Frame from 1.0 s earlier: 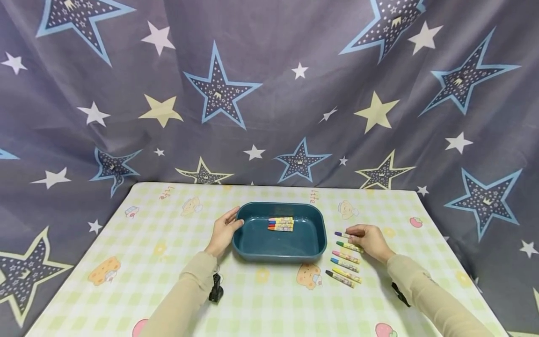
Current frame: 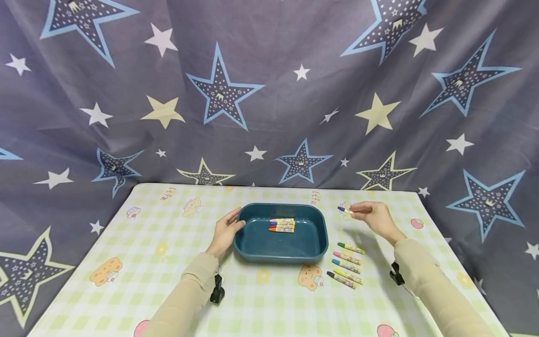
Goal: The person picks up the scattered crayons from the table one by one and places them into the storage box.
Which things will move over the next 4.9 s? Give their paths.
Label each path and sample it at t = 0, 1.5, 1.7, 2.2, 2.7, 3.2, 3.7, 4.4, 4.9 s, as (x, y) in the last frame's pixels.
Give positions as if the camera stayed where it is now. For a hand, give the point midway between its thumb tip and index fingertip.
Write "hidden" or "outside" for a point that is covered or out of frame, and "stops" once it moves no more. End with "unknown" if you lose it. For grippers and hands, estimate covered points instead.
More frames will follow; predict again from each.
purple crayon: (348, 211) (281, 224) (280, 228) (281, 234) stops
right hand: (342, 210) (277, 223) (275, 228) (275, 229) (274, 226) (279, 215) (316, 213) (342, 241) (340, 246)

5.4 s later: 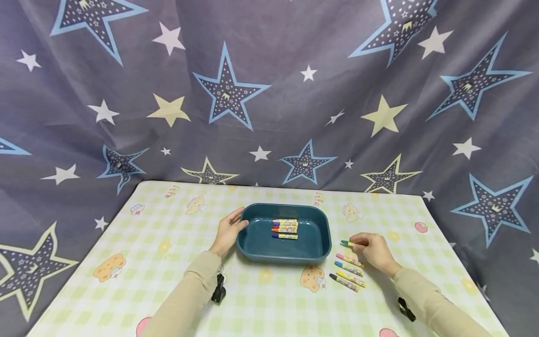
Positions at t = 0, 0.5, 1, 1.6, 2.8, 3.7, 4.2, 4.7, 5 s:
green crayon: (352, 245) (352, 229) (329, 220) (291, 221) (285, 233) stops
right hand: (343, 241) (345, 227) (322, 217) (285, 221) (277, 228) (283, 213) (325, 220) (341, 247) (340, 255)

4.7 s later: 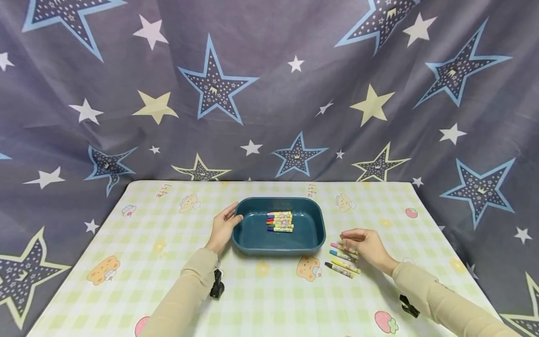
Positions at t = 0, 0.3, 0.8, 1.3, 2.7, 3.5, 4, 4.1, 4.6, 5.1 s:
pink crayon: (344, 248) (343, 248) (343, 247) (345, 237) (278, 222) (279, 229) (280, 245) (280, 245) hidden hidden
right hand: (334, 237) (334, 245) (334, 245) (338, 236) (274, 220) (272, 228) (272, 224) (272, 222) (282, 209) (316, 221)

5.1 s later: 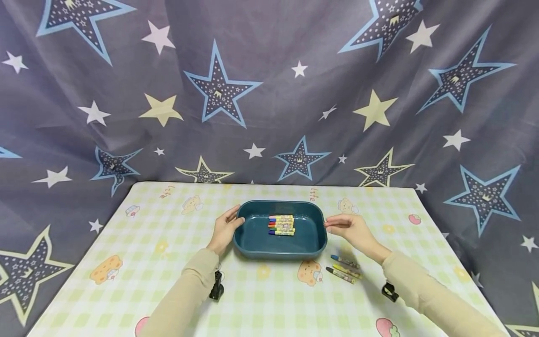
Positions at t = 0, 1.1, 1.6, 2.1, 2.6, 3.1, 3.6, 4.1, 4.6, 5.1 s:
light blue crayon: (344, 261) (343, 262) (343, 255) (346, 230) (318, 211) (291, 213) (280, 226) (281, 232) (282, 251) (282, 251)
right hand: (318, 224) (333, 259) (335, 252) (338, 228) (312, 208) (284, 211) (272, 224) (272, 230) (271, 227) (274, 217)

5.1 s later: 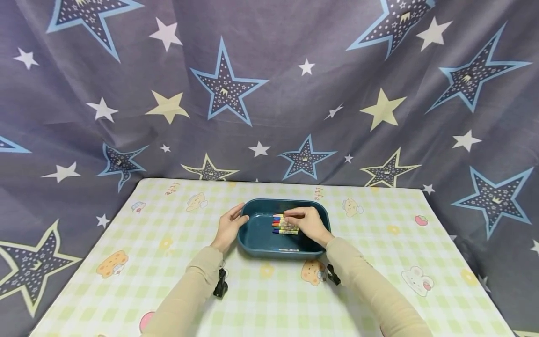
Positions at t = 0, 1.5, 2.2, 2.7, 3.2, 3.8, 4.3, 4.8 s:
yellow crayon: (351, 272) (351, 272) (349, 268) (348, 257) (338, 217) (291, 212) (281, 223) (282, 230)
right hand: (278, 216) (341, 264) (341, 265) (340, 254) (331, 216) (286, 210) (275, 221) (275, 228)

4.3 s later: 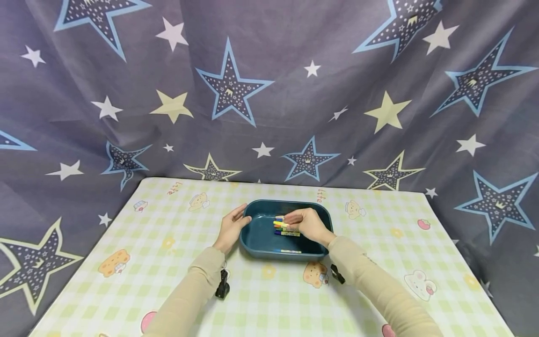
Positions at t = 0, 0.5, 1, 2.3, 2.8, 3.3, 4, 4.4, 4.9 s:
yellow crayon: (285, 225) (286, 232) (290, 247) stops
black crayon: (347, 278) (347, 278) (347, 278) (347, 278) (347, 278) (347, 278) (346, 274) (346, 273) (348, 257)
right hand: (278, 222) (278, 230) (278, 231) (321, 216) (346, 248) (338, 269) (337, 272) (337, 271) (342, 255)

